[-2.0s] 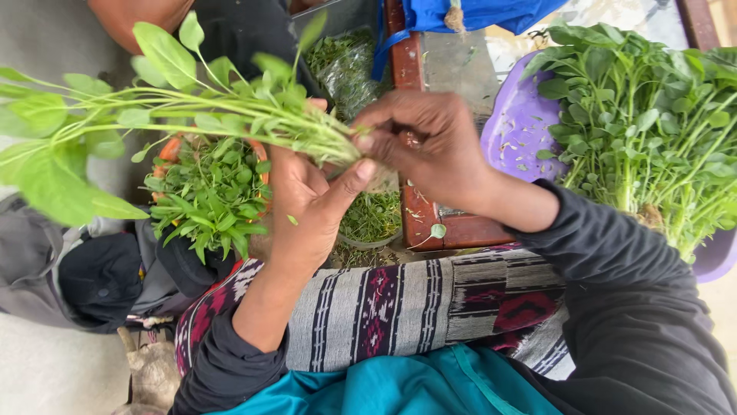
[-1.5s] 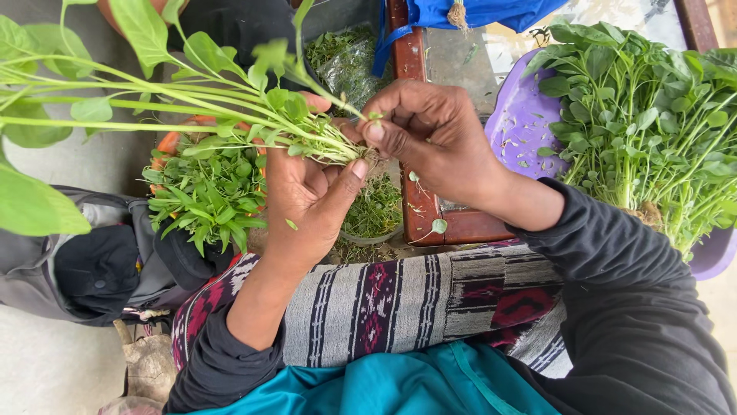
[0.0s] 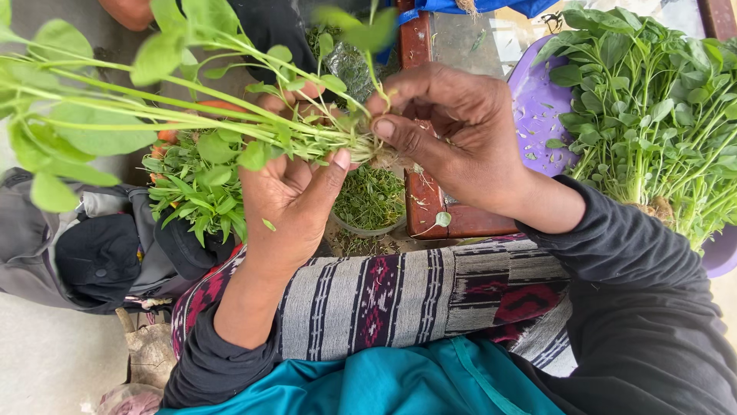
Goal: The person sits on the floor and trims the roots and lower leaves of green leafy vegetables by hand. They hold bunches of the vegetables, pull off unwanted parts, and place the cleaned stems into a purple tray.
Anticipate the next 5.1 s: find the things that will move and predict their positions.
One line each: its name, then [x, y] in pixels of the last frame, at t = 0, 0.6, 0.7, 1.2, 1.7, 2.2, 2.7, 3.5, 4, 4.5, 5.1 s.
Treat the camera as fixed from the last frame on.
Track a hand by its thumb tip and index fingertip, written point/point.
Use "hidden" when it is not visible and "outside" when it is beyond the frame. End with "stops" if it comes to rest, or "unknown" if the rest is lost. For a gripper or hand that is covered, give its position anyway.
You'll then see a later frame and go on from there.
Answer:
bunch of leafy greens with roots: [213, 115] [199, 118] [199, 121] [191, 136] [194, 143] [192, 139] [184, 140] [157, 113] [169, 91] [249, 108] [208, 127]
left hand: [345, 151]/[309, 97] [342, 157]/[315, 115] [331, 149]/[307, 121] [319, 143]/[305, 122] [324, 145]/[312, 127] [303, 133]/[297, 122] [311, 140]/[303, 122] [320, 136]/[296, 90] [345, 148]/[299, 67] [396, 172]/[371, 125] [355, 153]/[336, 126]
right hand: [383, 127]/[385, 114] [375, 136]/[369, 125] [369, 142]/[364, 129] [361, 159]/[358, 143] [356, 148]/[363, 141] [369, 146]/[357, 142] [375, 130]/[371, 116] [279, 86]/[271, 79] [356, 145]/[338, 131] [399, 143]/[388, 134] [550, 53]/outside

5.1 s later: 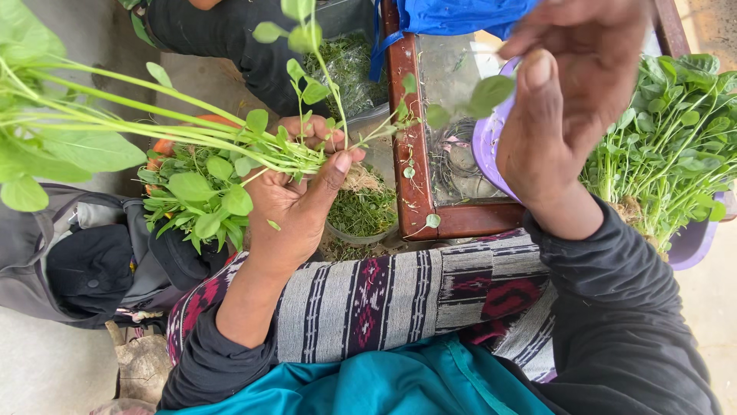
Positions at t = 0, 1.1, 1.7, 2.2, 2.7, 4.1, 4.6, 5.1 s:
bunch of leafy greens with roots: [207, 133] [228, 120] [246, 104] [320, 96] [283, 98] [342, 75] [339, 86] [361, 92]
left hand: [344, 158]/[327, 133] [361, 171]/[343, 151] [359, 168]/[348, 146] [374, 188]/[362, 163] [343, 177]/[329, 169] [355, 159]/[347, 134] [361, 165]/[344, 135] [371, 169]/[356, 142]
right hand: [511, 68]/[542, 20] [419, 142]/[413, 137] [379, 168]/[375, 158] [294, 87]/[290, 83] [152, 106]/[163, 96] [420, 125]/[406, 116] [399, 164]/[382, 150] [392, 170]/[390, 164]

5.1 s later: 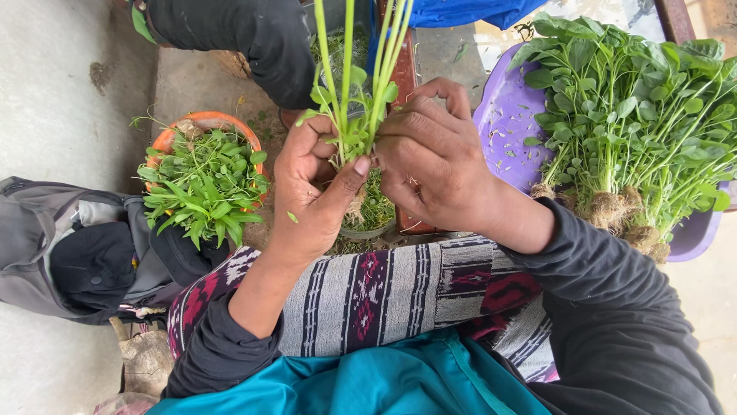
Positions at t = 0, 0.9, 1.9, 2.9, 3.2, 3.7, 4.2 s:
bunch of leafy greens with roots: [355, 81] [327, 110] [354, 84] [335, 91] [344, 95] [339, 91] [349, 102]
handful of small leafy sprigs: hidden hidden hidden [405, 109] [429, 91] [375, 130] [388, 109]
left hand: [366, 159]/[351, 131] [342, 153]/[323, 128] [345, 148]/[348, 119] [386, 161]/[349, 117] [386, 171]/[355, 125] [382, 158]/[352, 103] [374, 165]/[346, 96]
right hand: [387, 159]/[385, 153] [243, 144]/[232, 141] [373, 138]/[379, 114] [393, 133]/[396, 120] [411, 120]/[415, 112] [375, 155]/[375, 126] [383, 136]/[378, 125]

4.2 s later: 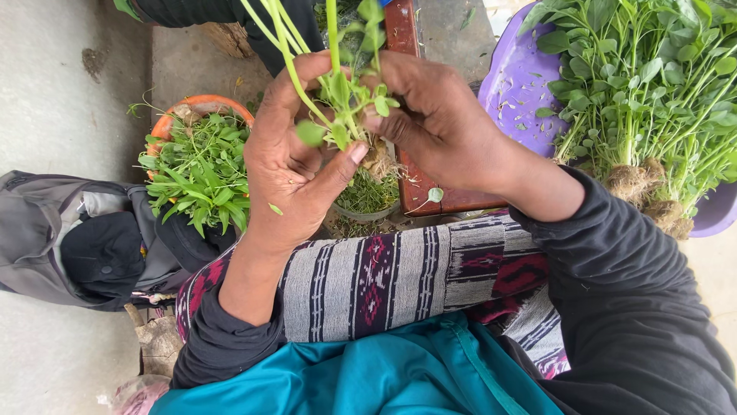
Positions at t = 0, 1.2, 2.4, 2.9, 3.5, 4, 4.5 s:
bunch of leafy greens with roots: [322, 75] [319, 76] [348, 74] [369, 71] [368, 85] [331, 120] [324, 115]
handful of small leafy sprigs: [368, 81] [400, 41] [489, 73] [451, 138] [493, 96] [396, 160] [408, 159]
left hand: [359, 146]/[318, 69] [342, 132]/[302, 48] [368, 141]/[342, 93] [391, 160]/[359, 93] [364, 137]/[343, 97] [359, 129]/[334, 97] [340, 119]/[335, 111]
right hand: [365, 112]/[358, 99] [389, 79]/[371, 59] [388, 66]/[412, 44] [369, 98]/[381, 91] [395, 69]/[403, 75] [360, 147]/[355, 110] [353, 119]/[360, 123]

